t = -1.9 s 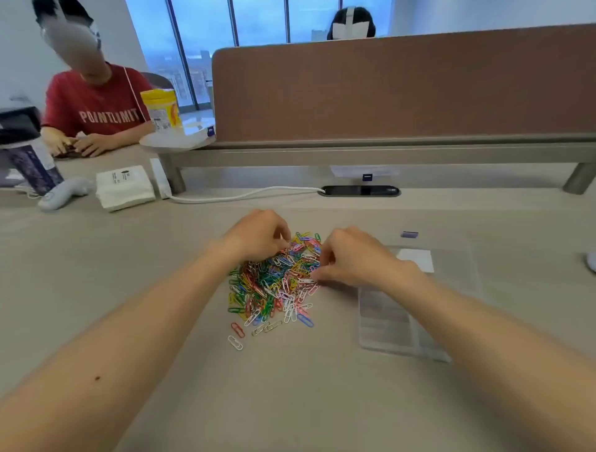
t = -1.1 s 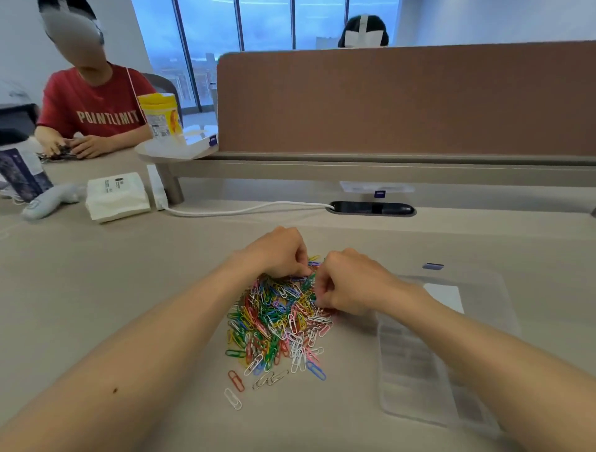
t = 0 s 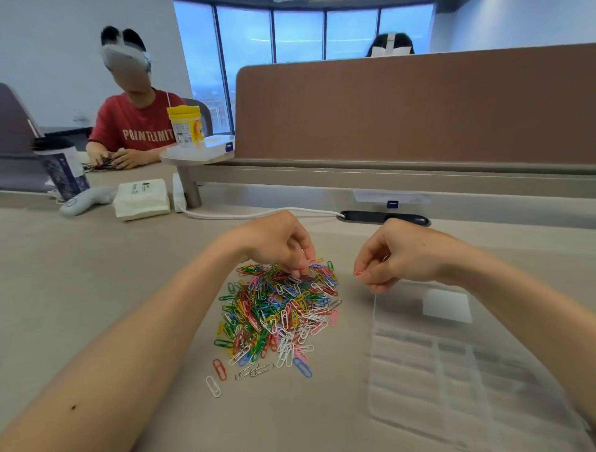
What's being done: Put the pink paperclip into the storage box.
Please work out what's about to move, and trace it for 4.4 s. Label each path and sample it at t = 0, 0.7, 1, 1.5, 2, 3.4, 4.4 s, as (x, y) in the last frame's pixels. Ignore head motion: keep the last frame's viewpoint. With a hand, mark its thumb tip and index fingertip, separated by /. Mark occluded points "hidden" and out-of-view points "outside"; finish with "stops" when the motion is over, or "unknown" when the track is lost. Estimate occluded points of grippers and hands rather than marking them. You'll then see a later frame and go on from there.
pink paperclip: (312, 264) (338, 239) (351, 259) (380, 325) hidden hidden hidden
pink paperclip: (359, 278) (383, 283) (398, 292) (396, 336) hidden hidden hidden
left hand: (302, 263)/(309, 261) (335, 240)/(339, 239) (349, 260)/(351, 257) (378, 321)/(382, 302) (322, 283)/(320, 277) (293, 299)/(298, 292) (290, 290)/(306, 293)
right hand: (366, 280)/(360, 280) (390, 282)/(387, 288) (402, 292)/(401, 297) (411, 329)/(400, 319) (353, 289)/(353, 285) (326, 292)/(320, 296) (323, 305)/(325, 298)

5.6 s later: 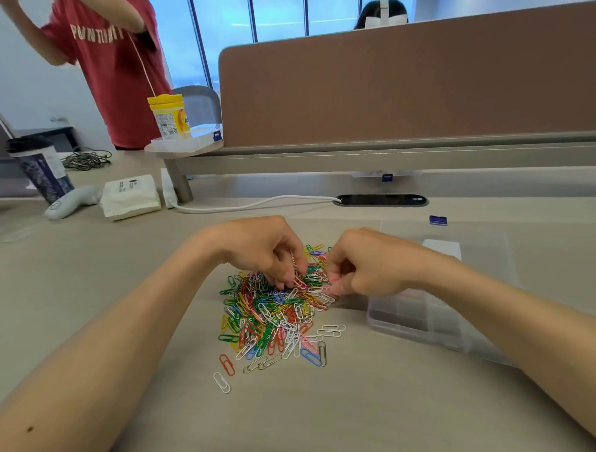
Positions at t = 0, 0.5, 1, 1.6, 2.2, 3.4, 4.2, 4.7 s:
pink paperclip: (300, 282) (386, 263) (383, 281) hidden hidden hidden hidden hidden
pink paperclip: (331, 287) (410, 266) (394, 283) hidden hidden hidden hidden hidden
pink paperclip: hidden hidden hidden hidden (307, 337) (308, 343) (302, 309) (300, 298)
left hand: (289, 276)/(302, 273) (383, 259)/(387, 258) (358, 250)/(362, 248) (300, 319)/(313, 300) (293, 311)/(296, 305) (285, 321)/(289, 312) (274, 311)/(272, 313) (269, 302)/(279, 287)
right hand: (328, 289)/(336, 288) (414, 274)/(414, 273) (395, 274)/(389, 266) (305, 319)/(314, 304) (301, 337)/(308, 331) (302, 347)/(305, 337) (304, 305)/(300, 308) (304, 298)/(300, 301)

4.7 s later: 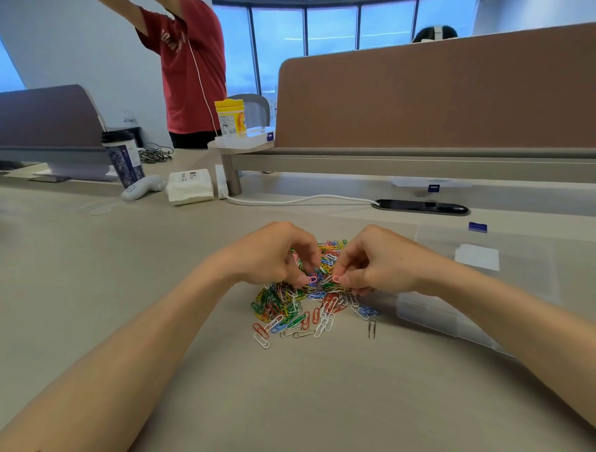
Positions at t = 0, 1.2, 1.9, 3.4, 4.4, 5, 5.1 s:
pink paperclip: (335, 279) (348, 248) (354, 246) (437, 263) hidden hidden hidden
pink paperclip: (312, 279) (314, 274) (322, 275) (425, 265) hidden hidden hidden
pink paperclip: hidden hidden hidden hidden (356, 253) (353, 243) (349, 241)
left hand: (307, 280)/(318, 268) (312, 270)/(324, 267) (321, 272)/(324, 271) (415, 262)/(423, 257) (323, 252)/(316, 251) (308, 244)/(311, 241) (313, 249)/(313, 245)
right hand: (340, 280)/(336, 281) (346, 253)/(348, 256) (350, 251)/(350, 254) (436, 273)/(437, 271) (354, 254)/(363, 251) (356, 248)/(355, 247) (350, 242)/(352, 244)

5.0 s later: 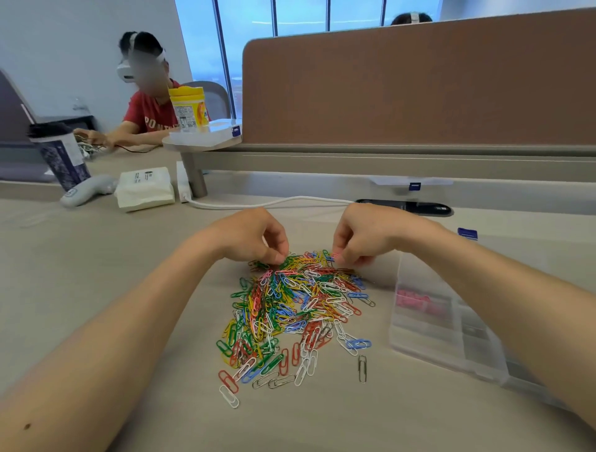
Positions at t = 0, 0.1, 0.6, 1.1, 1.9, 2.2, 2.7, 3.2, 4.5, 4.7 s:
pink paperclip: (335, 258) (330, 255) (321, 259) (300, 259) (303, 261) (304, 258) (325, 256) (348, 283) (357, 253) (362, 243)
pink paperclip: hidden hidden hidden hidden (267, 272) (266, 269) (307, 252) (346, 259) (348, 233) (346, 247)
left hand: (284, 259)/(287, 256) (290, 265)/(290, 260) (290, 272)/(291, 271) (288, 263)/(290, 263) (271, 273)/(262, 274) (265, 264)/(265, 268) (301, 248)/(306, 249) (340, 255)/(344, 256) (341, 234)/(342, 237) (343, 243)/(343, 247)
right hand: (338, 263)/(338, 263) (332, 256)/(334, 259) (322, 257)/(322, 261) (301, 265)/(300, 260) (303, 258)/(307, 261) (306, 256)/(311, 260) (328, 258)/(329, 259) (353, 280)/(352, 283) (359, 257)/(359, 259) (366, 245)/(368, 248)

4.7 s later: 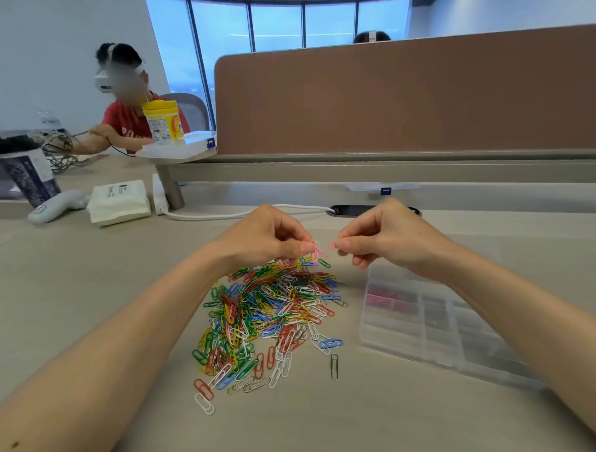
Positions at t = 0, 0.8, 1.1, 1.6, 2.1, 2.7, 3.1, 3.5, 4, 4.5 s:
pink paperclip: (331, 247) (327, 310) (327, 310) (327, 310) (325, 304) (404, 291) (404, 299) hidden hidden hidden
pink paperclip: (317, 252) (321, 269) (323, 269) (303, 263) (303, 269) (379, 278) (384, 296) hidden hidden hidden
left hand: (314, 248)/(314, 251) (318, 263)/(320, 266) (317, 264)/(319, 267) (298, 260)/(300, 264) (295, 263)/(302, 269) (376, 269)/(377, 273) (385, 279)/(390, 272) (352, 256)/(361, 253) (248, 257)/(247, 256) (274, 265)/(277, 255)
right hand: (335, 248)/(336, 251) (326, 259)/(325, 267) (334, 261)/(331, 268) (321, 286)/(335, 282) (329, 302)/(332, 303) (417, 290)/(414, 293) (411, 285)/(408, 282) (395, 271)/(389, 271) (289, 256)/(292, 256) (283, 265)/(288, 265)

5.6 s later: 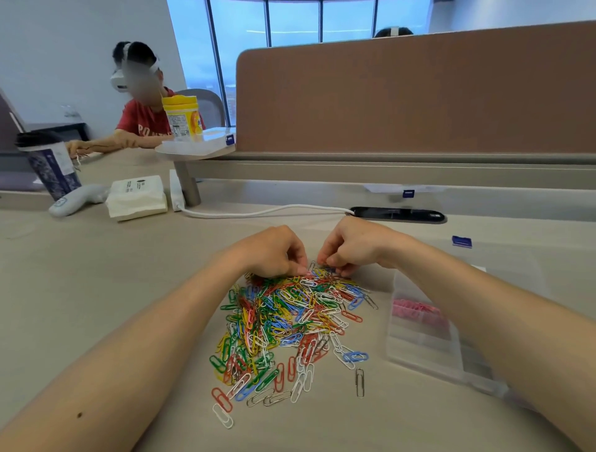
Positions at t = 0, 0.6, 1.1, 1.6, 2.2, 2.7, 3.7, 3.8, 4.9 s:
pink paperclip: (308, 275) (284, 256) (268, 260) (265, 266) (307, 255) (324, 258) (334, 260) (335, 259) hidden
left hand: (308, 272)/(306, 269) (285, 252)/(295, 248) (267, 258)/(269, 258) (260, 260)/(263, 256) (303, 257)/(299, 256) (297, 293)/(303, 287) (290, 290)/(298, 284) (291, 290)/(299, 282) (331, 273)/(332, 268)
right hand: (330, 261)/(320, 265) (290, 273)/(296, 269) (292, 275)/(294, 270) (291, 266)/(288, 268) (311, 259)/(310, 262) (319, 256)/(324, 261) (327, 255)/(334, 263) (329, 256)/(336, 264) (374, 280)/(372, 279)

